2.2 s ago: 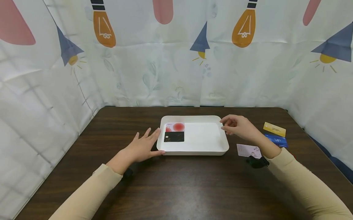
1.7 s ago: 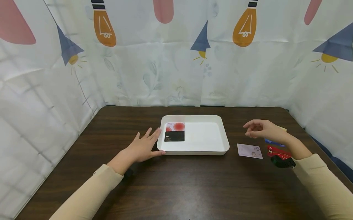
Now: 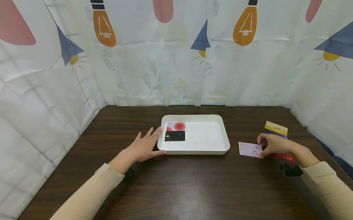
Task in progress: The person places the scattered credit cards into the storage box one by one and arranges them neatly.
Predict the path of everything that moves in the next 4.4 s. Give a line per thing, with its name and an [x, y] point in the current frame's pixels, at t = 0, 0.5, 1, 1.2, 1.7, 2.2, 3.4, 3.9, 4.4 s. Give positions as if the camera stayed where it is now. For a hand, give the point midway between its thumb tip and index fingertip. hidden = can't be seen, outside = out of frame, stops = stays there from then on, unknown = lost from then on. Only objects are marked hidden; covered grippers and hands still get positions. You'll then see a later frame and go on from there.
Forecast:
pale pink floral card: [251, 150] [251, 150] [251, 145] [252, 144] [254, 138] [252, 131] [226, 134] [214, 135] [202, 135]
right hand: [255, 152] [256, 150] [256, 144] [256, 142] [261, 135] [260, 129] [233, 130] [219, 132] [207, 133]

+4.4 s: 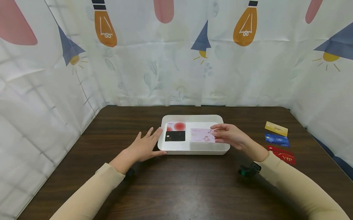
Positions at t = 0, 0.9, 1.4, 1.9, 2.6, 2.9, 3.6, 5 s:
pale pink floral card: [202, 135] [185, 139] [179, 142] [177, 144] [175, 145] stops
right hand: [207, 133] [189, 136] [182, 138] [179, 140] [176, 145] [177, 147] stops

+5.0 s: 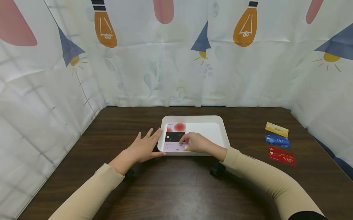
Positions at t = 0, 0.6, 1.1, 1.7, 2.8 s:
right hand: [177, 150] [176, 150] [184, 142] [200, 133] [248, 119]

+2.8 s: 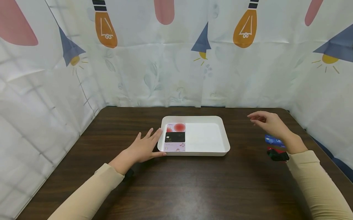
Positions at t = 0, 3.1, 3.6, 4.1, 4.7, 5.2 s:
gold VIP card: hidden hidden hidden [270, 121] [252, 119] [237, 120]

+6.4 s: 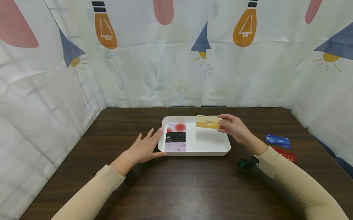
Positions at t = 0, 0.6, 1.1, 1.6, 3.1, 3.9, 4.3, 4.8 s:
gold VIP card: [208, 122] [198, 124] [196, 122] [196, 123] [198, 127] stops
right hand: [214, 120] [203, 121] [201, 120] [200, 119] [199, 126] stops

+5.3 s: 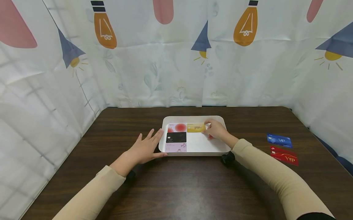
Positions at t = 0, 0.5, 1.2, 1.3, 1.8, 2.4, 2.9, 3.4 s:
right hand: [199, 129] [199, 127] [205, 122] [206, 121] [217, 121] [244, 121] [262, 124] [277, 128]

